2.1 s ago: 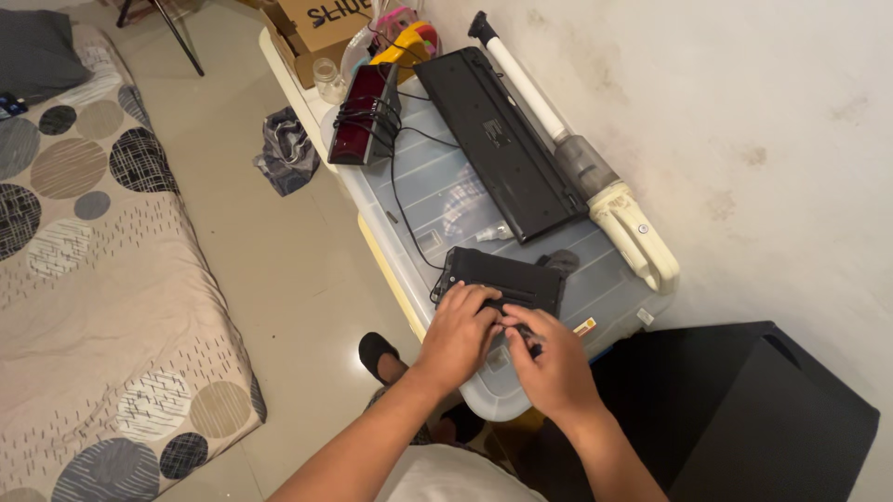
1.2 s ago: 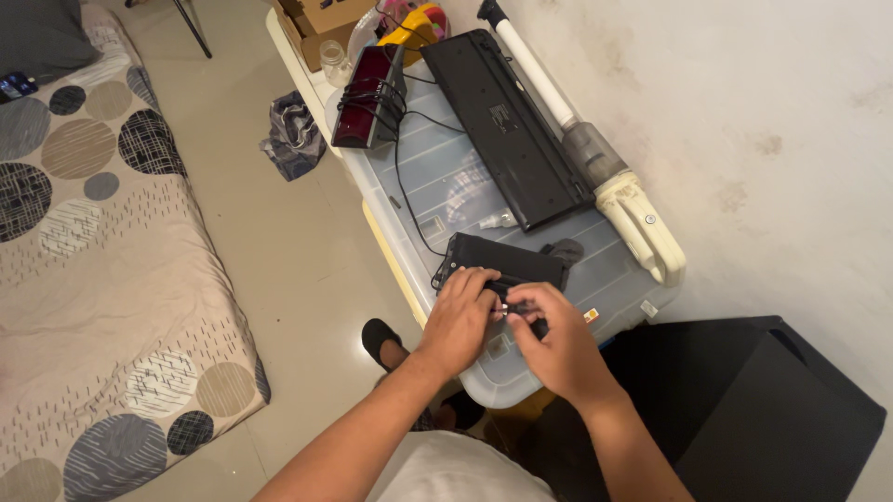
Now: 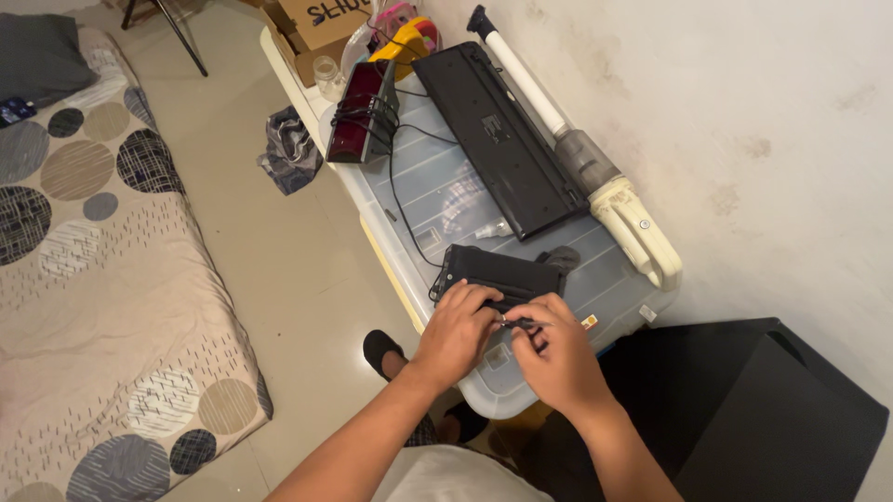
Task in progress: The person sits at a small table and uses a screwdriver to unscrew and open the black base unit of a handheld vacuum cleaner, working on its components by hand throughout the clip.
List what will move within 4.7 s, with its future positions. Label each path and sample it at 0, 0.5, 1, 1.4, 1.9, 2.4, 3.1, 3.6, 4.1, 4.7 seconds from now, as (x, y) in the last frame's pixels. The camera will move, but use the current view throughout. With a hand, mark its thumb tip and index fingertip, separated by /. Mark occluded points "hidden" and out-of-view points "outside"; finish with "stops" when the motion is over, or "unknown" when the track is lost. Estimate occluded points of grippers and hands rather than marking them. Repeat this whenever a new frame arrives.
screwdriver: (525, 325) (577, 305) (564, 304) (542, 292) (489, 266) (481, 265) (459, 262) (442, 262) hidden hidden
left hand: (494, 329)/(495, 322) (476, 263)/(473, 261) (435, 180)/(434, 175) (430, 208)/(432, 202) (449, 287)/(442, 262) (449, 287)/(444, 264) (450, 285)/(453, 250) (440, 279)/(447, 267) (439, 279)/(449, 263) (445, 291)/(453, 269)
right hand: (517, 331)/(508, 318) (577, 309)/(573, 296) (572, 305)/(563, 298) (536, 293)/(536, 285) (477, 268)/(480, 257) (470, 267)/(476, 259) (453, 267)/(454, 258) (438, 269)/(433, 252) (430, 249)/(420, 250) (429, 226)/(417, 233)

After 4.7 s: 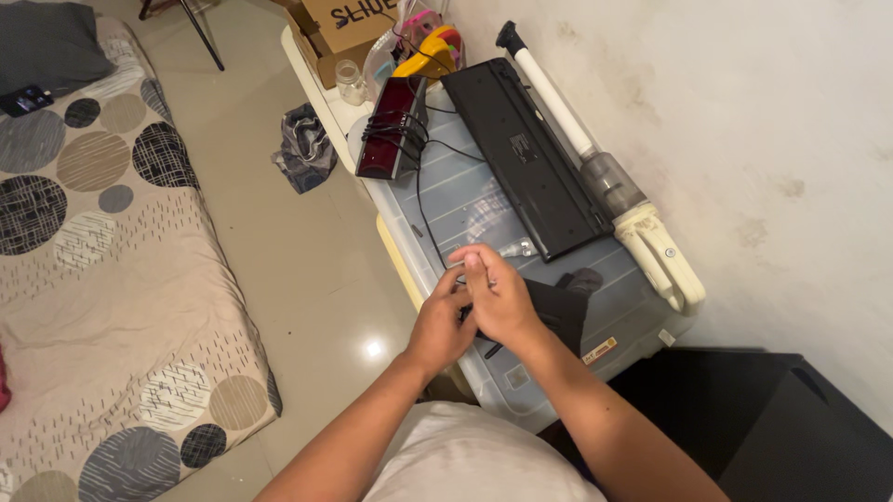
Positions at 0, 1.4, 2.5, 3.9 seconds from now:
black box-shaped speaker unit: (537, 314) (504, 305) (504, 314) (509, 312)
right hand: (468, 255)/(454, 260) (478, 294)/(504, 293) (485, 298)/(504, 300) (486, 315)/(486, 302)

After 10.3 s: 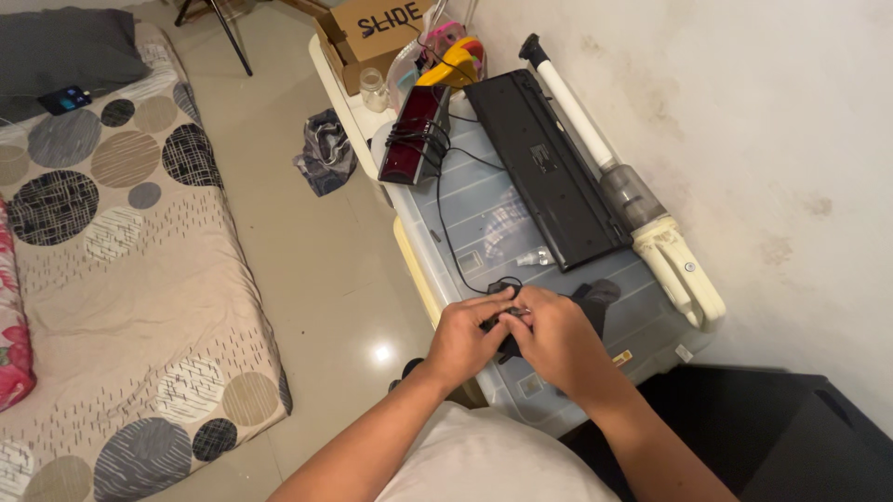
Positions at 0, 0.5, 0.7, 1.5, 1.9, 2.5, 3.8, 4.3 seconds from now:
black box-shaped speaker unit: (527, 323) (526, 323) (524, 324) (522, 326) (522, 325) (524, 330) (549, 337) (579, 358)
screwdriver: (515, 312) (513, 311) (511, 313) (510, 312) (511, 307) (513, 309) (550, 356) (586, 375)
left hand: (510, 320)/(515, 298) (512, 317)/(515, 296) (511, 321)/(517, 306) (510, 320)/(514, 297) (513, 318)/(517, 296) (511, 320)/(515, 298) (514, 372)/(520, 294) (537, 395)/(573, 315)
right hand: (507, 318)/(516, 309) (504, 315)/(513, 307) (505, 319)/(509, 309) (507, 318)/(515, 309) (509, 317)/(516, 304) (513, 320)/(513, 306) (559, 368)/(570, 380) (592, 386)/(596, 416)

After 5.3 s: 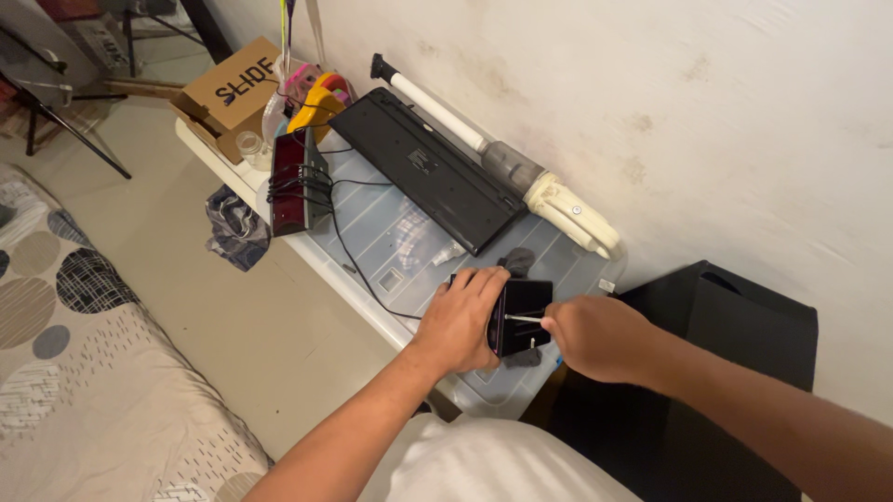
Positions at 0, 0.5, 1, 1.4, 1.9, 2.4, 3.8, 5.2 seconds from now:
right hand: (544, 326)/(561, 337) (559, 321)/(574, 332) (558, 325)/(571, 334) (554, 325)/(562, 319) (556, 322)/(567, 321) (558, 324)/(583, 332) (551, 314)/(581, 317) (542, 318)/(565, 312)

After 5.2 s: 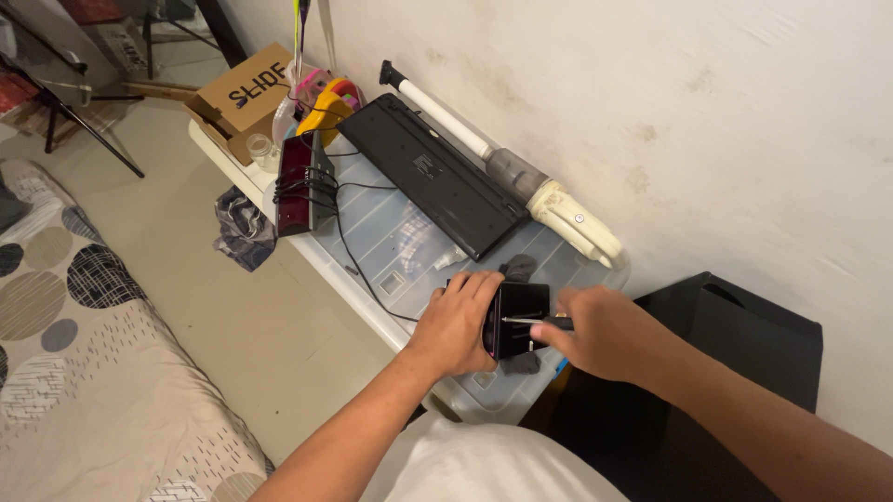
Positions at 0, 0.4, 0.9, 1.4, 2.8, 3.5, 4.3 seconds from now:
black box-shaped speaker unit: (516, 318) (514, 316) (510, 315) (504, 311) (467, 305) (466, 301) (449, 301)
screwdriver: (543, 321) (536, 317) (529, 313) (523, 310) (599, 294) (567, 301) (407, 225)
left hand: (487, 365)/(500, 279) (484, 362)/(494, 277) (481, 359)/(491, 277) (478, 352)/(483, 273) (438, 346)/(420, 274) (438, 346)/(418, 271) (432, 342)/(411, 269)
right hand: (539, 327)/(563, 322) (535, 321)/(550, 317) (529, 306)/(563, 320) (522, 313)/(543, 310) (576, 289)/(579, 292) (550, 299)/(566, 301) (391, 231)/(404, 230)

